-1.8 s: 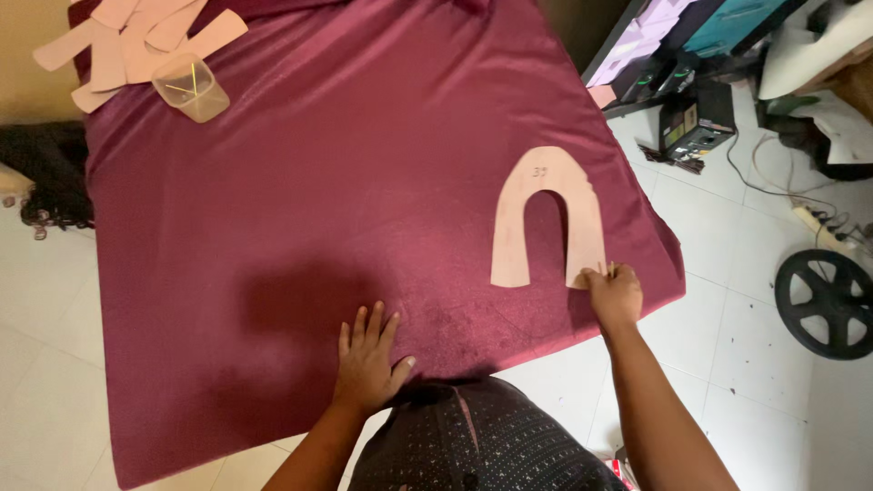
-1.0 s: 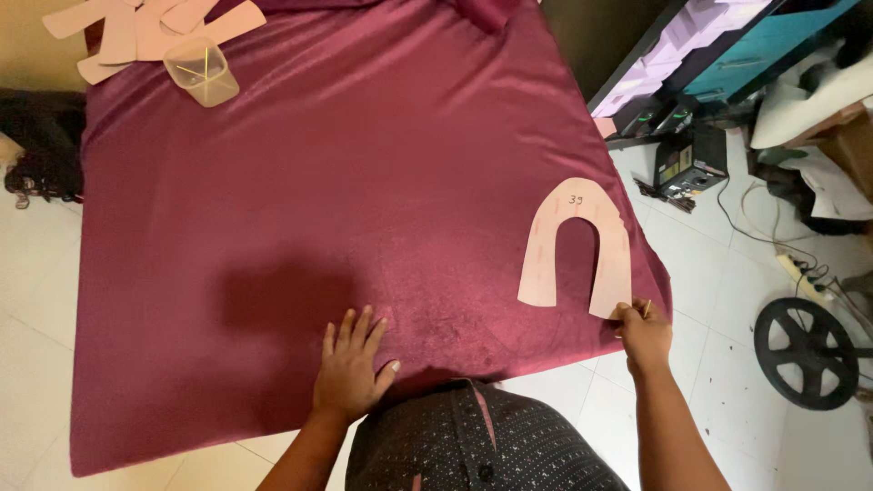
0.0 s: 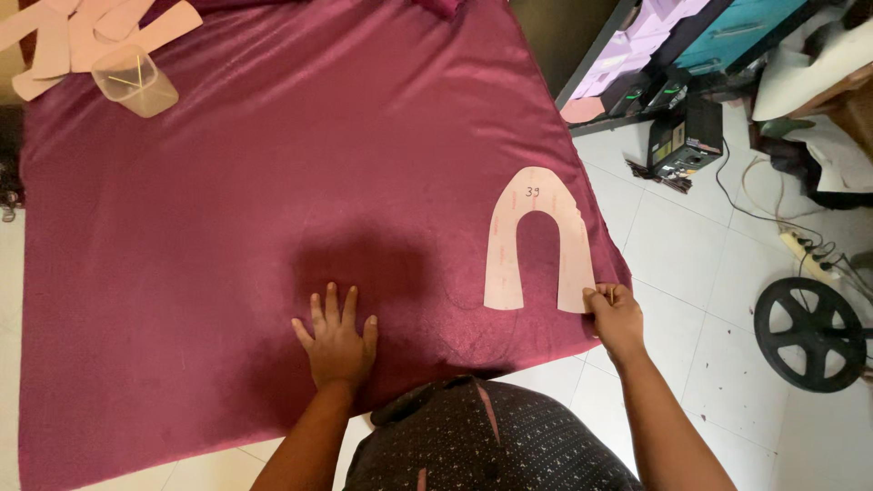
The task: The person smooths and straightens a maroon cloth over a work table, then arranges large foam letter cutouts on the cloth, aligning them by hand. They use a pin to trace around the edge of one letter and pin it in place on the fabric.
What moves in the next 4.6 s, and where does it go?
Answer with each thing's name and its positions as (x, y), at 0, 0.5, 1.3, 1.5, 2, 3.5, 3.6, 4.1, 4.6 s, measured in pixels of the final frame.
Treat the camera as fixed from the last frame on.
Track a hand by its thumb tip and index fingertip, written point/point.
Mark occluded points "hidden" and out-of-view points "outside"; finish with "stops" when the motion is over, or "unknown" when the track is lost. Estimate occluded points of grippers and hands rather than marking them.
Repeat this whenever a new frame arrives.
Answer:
maroon velvet cloth: (293, 225) (293, 225) (315, 217) (337, 190) (322, 205) (373, 286) (373, 288) (359, 274) (391, 291)
pink U-shaped cutout marked 39: (535, 195) (537, 194) (519, 176) stops
thin gold pin: (612, 293) (611, 292) (654, 295) hidden hidden (803, 456) (798, 457) outside outside
left hand: (374, 319)/(351, 286) (375, 320)/(351, 286) (386, 317)/(364, 284) (385, 312)/(361, 279) (387, 335)/(358, 305) (388, 458)/(393, 454) (386, 465)/(390, 456) (385, 476)/(392, 476) (374, 475)/(379, 489)
right hand: (587, 288)/(591, 293) (587, 287)/(592, 293) (628, 277)/(631, 288) (615, 302)/(616, 328) (595, 397)/(601, 389) (742, 445)/(758, 457) (736, 456)/(748, 455) outside outside

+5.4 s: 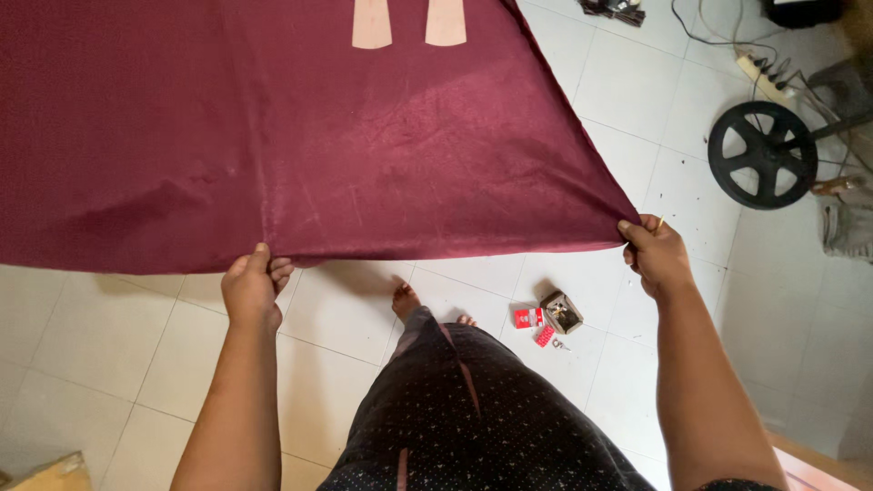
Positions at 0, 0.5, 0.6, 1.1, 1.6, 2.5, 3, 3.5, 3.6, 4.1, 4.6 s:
maroon velvet cloth: (280, 102) (223, 98) (215, 91) (151, 23) outside (153, 4) (197, 58) (202, 66) (200, 64) (200, 77) (204, 77)
thin gold pin: (659, 224) (681, 163) (688, 148) (705, 60) outside (670, 38) (658, 163) (665, 217) (668, 219) (691, 209) (702, 204)
left hand: (261, 241)/(273, 253) (243, 206)/(257, 223) (233, 196)/(249, 213) (177, 89)/(200, 108) (180, 43)/(200, 58) (193, 126)/(213, 138) (265, 257)/(279, 266) (263, 256)/(280, 267) (263, 255)/(280, 266) (267, 252)/(282, 263) (267, 250)/(272, 259)
right hand: (618, 221)/(626, 222) (639, 160)/(644, 165) (644, 146)/(648, 153) (655, 59)/(654, 73) outside (621, 46)/(626, 59) (615, 169)/(621, 176) (619, 217)/(625, 231) (622, 218)/(630, 233) (643, 211)/(650, 224) (656, 201)/(651, 215)

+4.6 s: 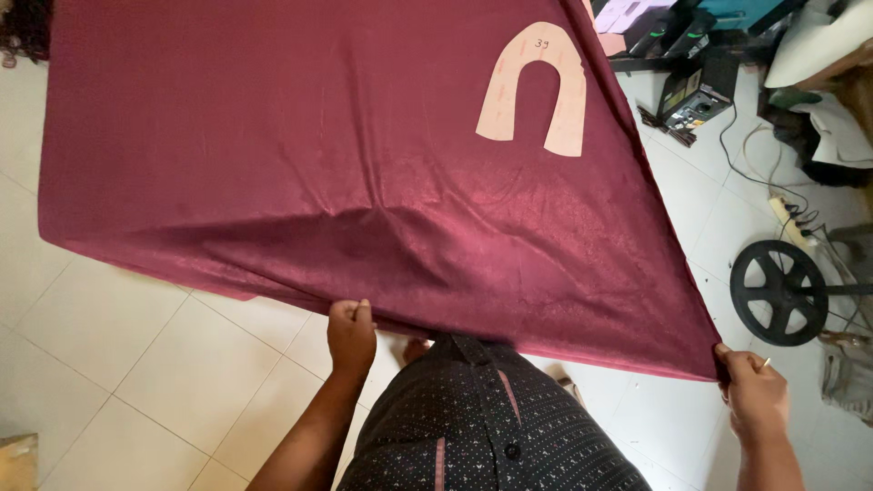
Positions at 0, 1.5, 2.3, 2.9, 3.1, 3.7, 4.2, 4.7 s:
maroon velvet cloth: (362, 143) (366, 74) (268, 37) (202, 43) (180, 49) (193, 47) (173, 36) (244, 68)
thin gold pin: (765, 364) hidden (302, 200) (177, 222) (147, 229) (150, 223) (179, 241) (193, 245)
left hand: (368, 301)/(366, 307) (317, 220)/(295, 193) (195, 241)/(193, 225) (99, 235)/(81, 234) (92, 249)/(96, 248) (43, 237)/(53, 236) (78, 194)/(100, 204) (171, 219)/(181, 241)
right hand: (722, 348)/(716, 359) (581, 251)/(590, 260) (294, 208)/(293, 187) (178, 227)/(157, 205) (141, 236)/(132, 212) (161, 231)/(133, 218) (186, 244)/(155, 229) (257, 254)/(233, 251)

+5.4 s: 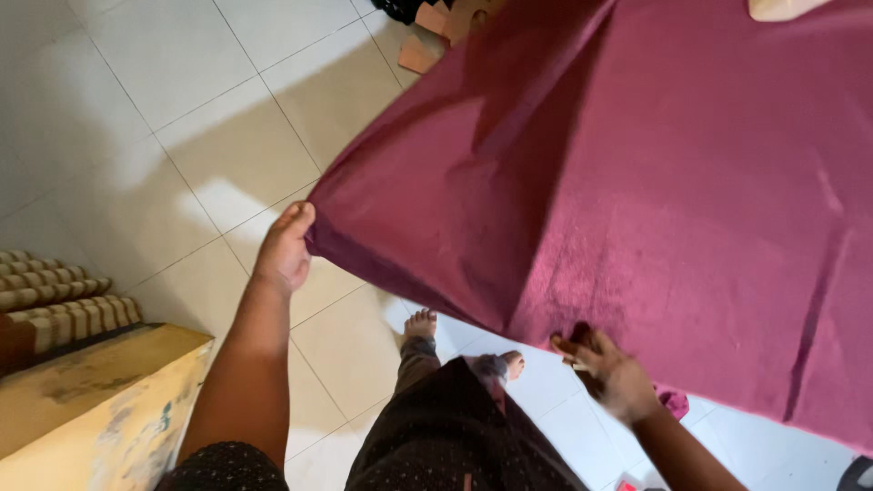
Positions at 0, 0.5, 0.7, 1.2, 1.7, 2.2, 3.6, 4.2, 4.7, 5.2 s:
maroon velvet cloth: (655, 191) (640, 184) (639, 189) (633, 192) (621, 197) (619, 204) (611, 192) (633, 196) (632, 197) (639, 201)
thin gold pin: (574, 364) (563, 340) (563, 336) (560, 334) (560, 341) (507, 349) (494, 323) (462, 340) (430, 312) (394, 298)
left hand: (313, 193)/(327, 192) (268, 227)/(272, 219) (285, 234)/(280, 218) (257, 230)/(256, 227) (222, 232)/(233, 228) (226, 234)/(226, 228) (237, 241)/(222, 218) (228, 249)/(207, 228) (203, 261)/(167, 226) (196, 277)/(162, 242)
right hand: (596, 386)/(558, 344) (566, 336)/(549, 326) (570, 330)/(556, 322) (558, 344)/(543, 327) (551, 349)/(542, 320) (494, 351)/(489, 324) (497, 324)/(482, 301) (457, 350)/(454, 315) (426, 320)/(423, 272) (394, 310)/(389, 250)

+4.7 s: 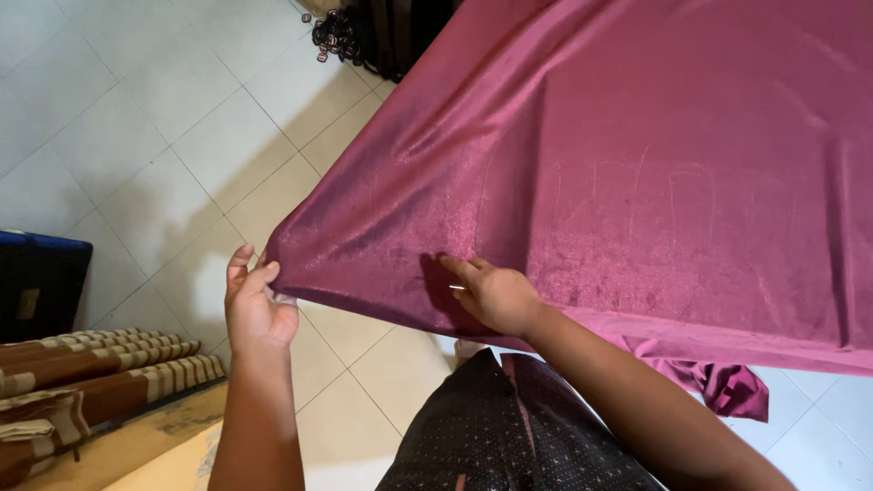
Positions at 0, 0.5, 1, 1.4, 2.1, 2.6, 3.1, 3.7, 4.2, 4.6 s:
maroon velvet cloth: (634, 170) (634, 167) (691, 170) (724, 173) (724, 173) (739, 166) (743, 180) (759, 181) stops
thin gold pin: (457, 288) (425, 283) (534, 243) (638, 261) (768, 274) (826, 300) outside (872, 156) (854, 153) (855, 165)
left hand: (273, 269)/(246, 246) (269, 280)/(244, 257) (317, 271)/(307, 257) (369, 260)/(365, 256) (651, 284)/(630, 255) (677, 204)/(633, 178) (672, 211)/(628, 184) (676, 215)/(629, 188) stops
right hand: (455, 295)/(445, 255) (427, 293)/(415, 244) (520, 248)/(550, 213) (619, 264)/(644, 241) (754, 268)/(770, 246) (810, 297)/(827, 274) outside (872, 154)/(862, 148) (857, 153)/(847, 151) (855, 161)/(840, 161)

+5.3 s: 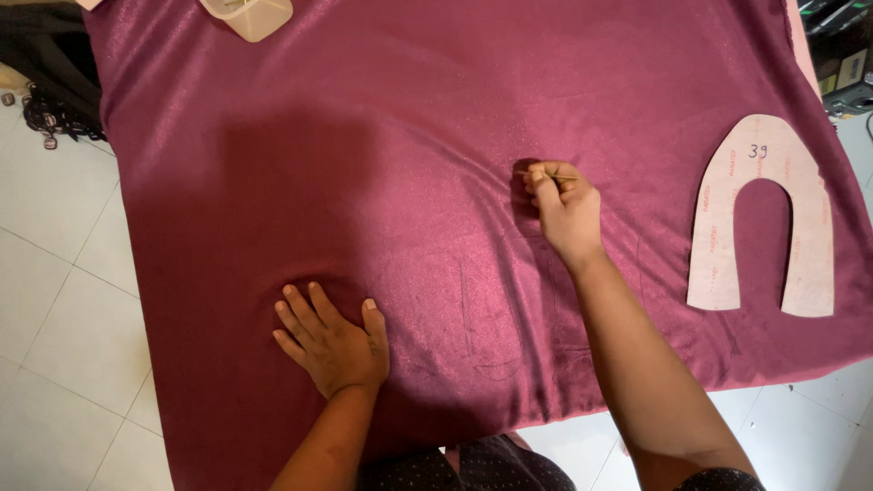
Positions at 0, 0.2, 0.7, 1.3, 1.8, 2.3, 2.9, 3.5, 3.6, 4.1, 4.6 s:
maroon velvet cloth: (457, 218) (457, 218) (457, 218) (449, 231) (432, 226) (429, 235) (429, 236) (428, 241) (428, 240) (429, 248) (429, 248)
thin gold pin: (544, 176) (539, 174) (644, 293) (643, 332) (642, 365) (667, 386) (552, 356) (559, 416) (546, 423) stops
left hand: (369, 303)/(307, 286) (369, 303)/(308, 286) (368, 305)/(305, 287) (361, 303)/(305, 280) (517, 374)/(525, 333) (484, 385)/(489, 337) (466, 359)/(475, 316) (462, 379)/(472, 314) (459, 376)/(475, 319) (458, 375)/(481, 329) (458, 374)/(479, 328)
right hand: (537, 172)/(531, 170) (531, 172)/(525, 166) (680, 282)/(659, 292) (658, 398)/(659, 374) (626, 366)/(634, 339) (642, 376)/(623, 350) (550, 361)/(547, 326) (560, 409)/(542, 402) (534, 418)/(528, 404) (524, 409)/(524, 396) (526, 412)/(523, 400)

